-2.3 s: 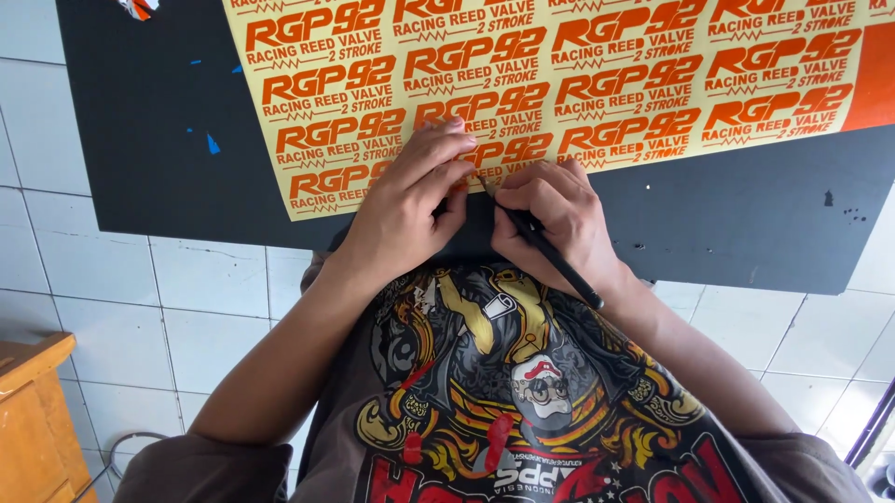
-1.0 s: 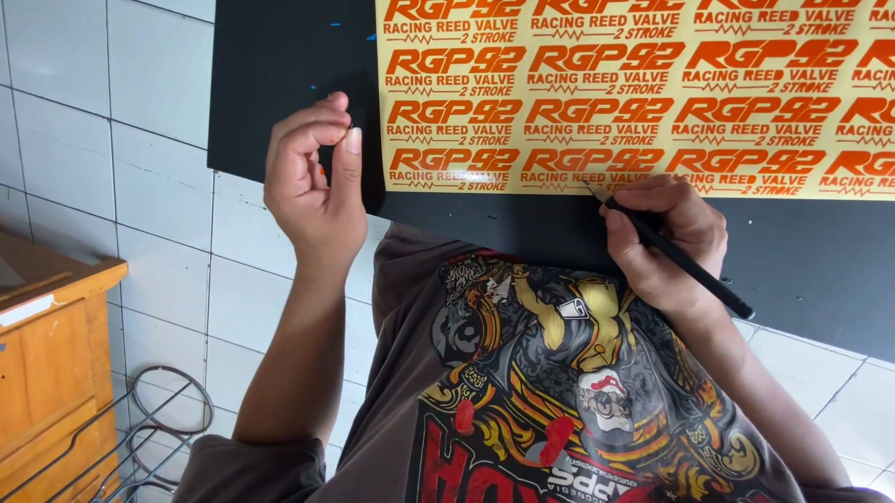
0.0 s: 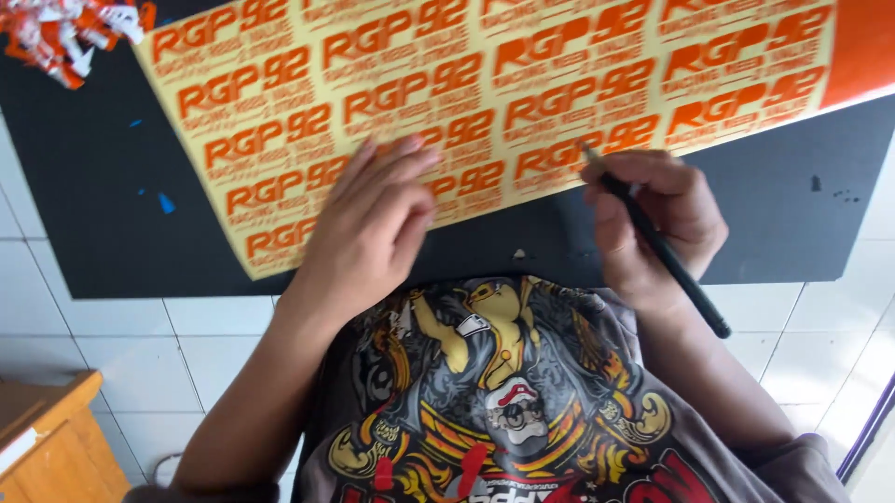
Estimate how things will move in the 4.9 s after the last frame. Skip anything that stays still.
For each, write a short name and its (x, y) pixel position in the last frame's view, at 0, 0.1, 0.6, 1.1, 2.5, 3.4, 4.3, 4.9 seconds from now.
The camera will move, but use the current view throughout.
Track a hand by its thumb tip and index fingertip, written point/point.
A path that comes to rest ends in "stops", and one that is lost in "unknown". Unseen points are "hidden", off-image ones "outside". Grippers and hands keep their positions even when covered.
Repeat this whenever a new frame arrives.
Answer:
black craft knife: (657, 240) (699, 232) (688, 199) (748, 176) (666, 266) (665, 257) (689, 252) (651, 262)
left hand: (434, 211)/(427, 217) (427, 217)/(419, 219) (579, 131)/(590, 104) (499, 125)/(505, 93) (611, 176)/(610, 175) (602, 173)/(612, 164) (590, 130)/(592, 123) (568, 177)/(593, 166)
right hand: (606, 195)/(619, 177) (640, 177)/(657, 161) (645, 151)/(655, 139) (695, 121)/(706, 124) (623, 209)/(637, 213) (617, 203)/(632, 203) (638, 192)/(654, 183) (604, 209)/(619, 209)

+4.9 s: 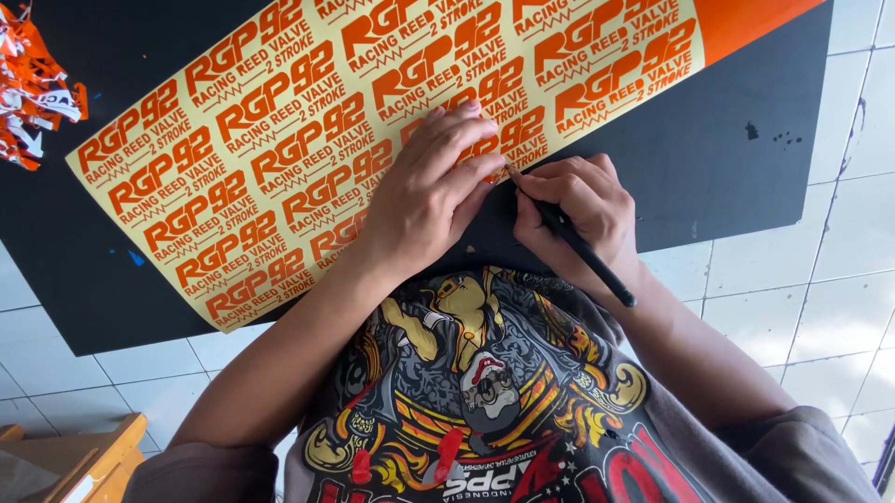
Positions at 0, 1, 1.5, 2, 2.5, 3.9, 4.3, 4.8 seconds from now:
black craft knife: (571, 238) (553, 236) (561, 227) (529, 230) (547, 224) (511, 179) (521, 177) (505, 169)
yellow and orange sticker sheet: (420, 119) (420, 119) (420, 119) (420, 119) (413, 132) (409, 146) stops
left hand: (482, 169)/(502, 154) (465, 185)/(464, 163) (465, 185)/(465, 173) (400, 173)/(396, 170) (420, 212)/(410, 188) (428, 134)/(420, 108) (428, 127)/(420, 122) (430, 125)/(432, 102)
right hand: (518, 194)/(529, 193) (492, 199)/(496, 190) (489, 203)/(494, 191) (451, 209)/(456, 200) (472, 207)/(472, 188) (453, 139)/(454, 132) (450, 151)/(458, 140) (453, 133)/(455, 125)

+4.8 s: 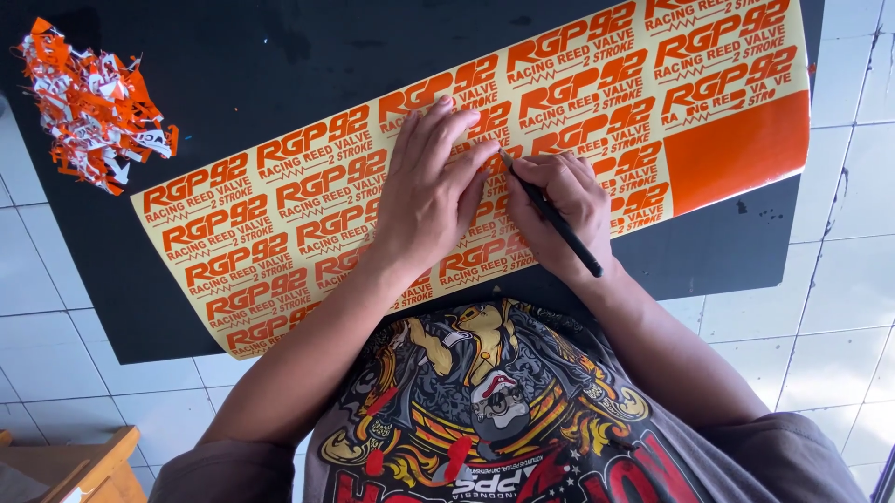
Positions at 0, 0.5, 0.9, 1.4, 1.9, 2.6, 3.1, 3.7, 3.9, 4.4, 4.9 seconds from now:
black craft knife: (551, 214) (547, 206) (536, 207) (548, 212) (543, 212) (531, 189) (533, 183) (544, 198) (543, 194) (507, 194) (526, 206)
left hand: (488, 169)/(493, 151) (478, 163)/(477, 144) (479, 162)/(481, 137) (480, 162)/(476, 155) (477, 162)/(486, 147) (477, 158)/(473, 134) (476, 161)/(468, 123) (466, 152)/(464, 141) (452, 148)/(450, 145) (456, 151)/(448, 134) (442, 141)/(442, 138)
right hand: (512, 178)/(515, 171) (517, 177)/(525, 159) (505, 177)/(508, 173) (509, 181)/(513, 175) (508, 179)/(510, 175) (498, 159)/(505, 150) (498, 154)/(506, 141) (493, 177)/(499, 161) (499, 168)/(508, 150) (477, 166)/(479, 157) (486, 175)/(492, 167)

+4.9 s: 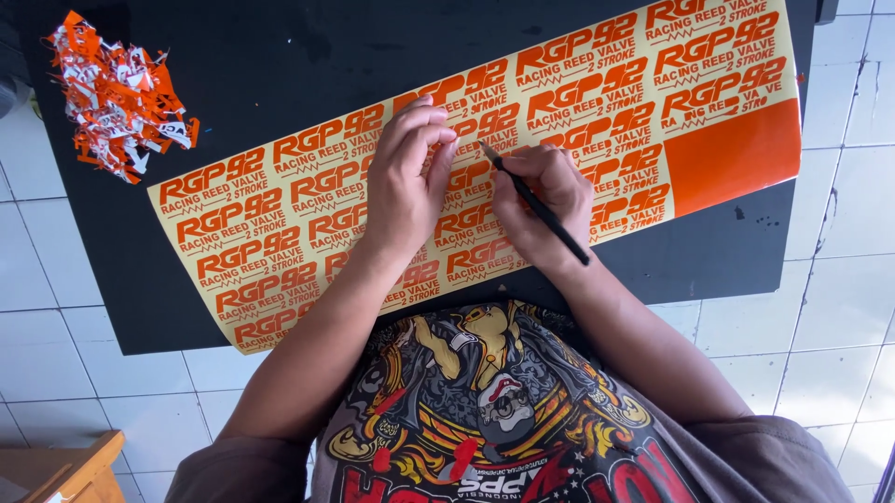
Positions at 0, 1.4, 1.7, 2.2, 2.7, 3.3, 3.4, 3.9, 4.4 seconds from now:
black craft knife: (536, 203) (515, 210) (508, 210) (568, 205) (542, 213) (570, 212) (563, 234) (545, 247) (547, 243)
left hand: (455, 141)/(456, 139) (445, 162)/(444, 145) (446, 165)/(454, 153) (438, 156)/(436, 155) (485, 171)/(481, 154) (470, 158)/(466, 157) (473, 161)/(469, 161) (481, 200)/(488, 182) (480, 195)/(482, 185)
right hand: (498, 173)/(504, 165) (473, 180)/(481, 172) (469, 179)/(475, 173) (520, 173)/(525, 158) (506, 179)/(510, 178) (523, 182)/(530, 171) (520, 199)/(530, 188) (503, 216)/(512, 209) (507, 212)/(516, 210)

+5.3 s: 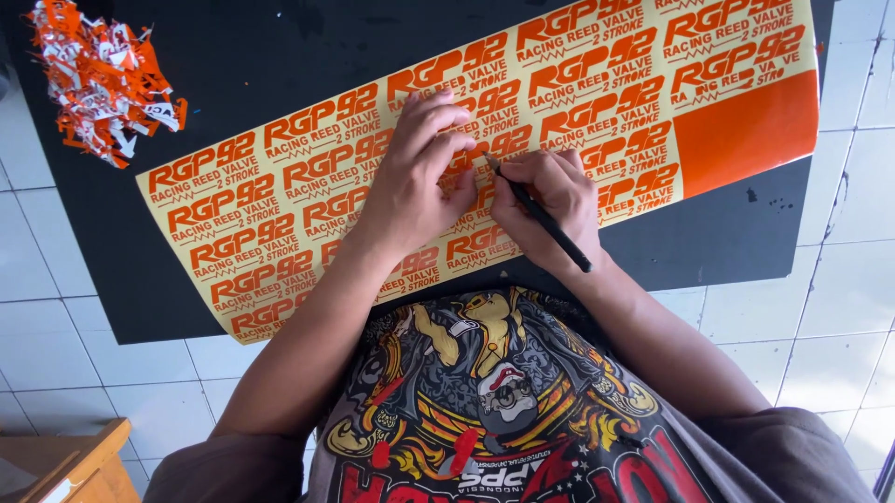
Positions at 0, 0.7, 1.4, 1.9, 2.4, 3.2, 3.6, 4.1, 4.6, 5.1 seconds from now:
black craft knife: (538, 212) (541, 213) (548, 227) (529, 234) (546, 229) (494, 222) (499, 235) (494, 233) (486, 233) (523, 218)
left hand: (468, 167)/(472, 150) (472, 168)/(472, 155) (460, 142)/(458, 144) (460, 194)/(459, 177) (454, 184)/(453, 180) (432, 182)/(432, 166) (409, 187)/(408, 182) (427, 206)/(429, 189) (415, 202)/(413, 193) (420, 192)/(413, 192)
right hand: (500, 179)/(507, 180) (497, 175)/(504, 174) (500, 196)/(508, 182) (483, 201)/(491, 195) (488, 206)/(493, 191) (447, 193)/(452, 184) (446, 210)/(453, 205) (441, 205)/(447, 200) (435, 213)/(439, 203) (455, 207)/(460, 190)

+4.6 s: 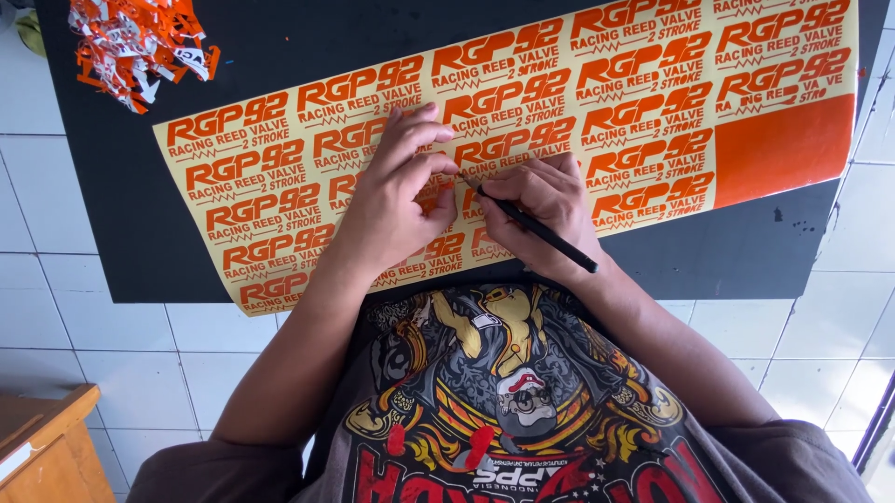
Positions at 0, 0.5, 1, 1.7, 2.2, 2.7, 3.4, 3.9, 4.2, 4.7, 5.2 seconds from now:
black craft knife: (530, 224) (568, 212) (695, 187) (617, 231) (634, 227) (608, 222) (613, 231) (624, 230) (630, 229) (646, 227) (628, 176)
left hand: (452, 186)/(454, 176) (459, 176)/(454, 175) (456, 172)/(451, 169) (556, 176)/(559, 156) (550, 175)/(553, 165) (540, 172)/(545, 155) (539, 177)/(540, 169) (535, 176)/(541, 169) (527, 142)/(527, 139) (482, 136)/(482, 130) (484, 143)/(482, 120)
right hand: (479, 198)/(485, 188) (499, 194)/(506, 177) (635, 149)/(643, 139) (575, 190)/(584, 188) (581, 191)/(590, 186) (567, 183)/(575, 178) (573, 189)/(580, 187) (573, 192)/(581, 187) (583, 188)/(590, 180) (597, 189)/(605, 179) (584, 135)/(600, 113)

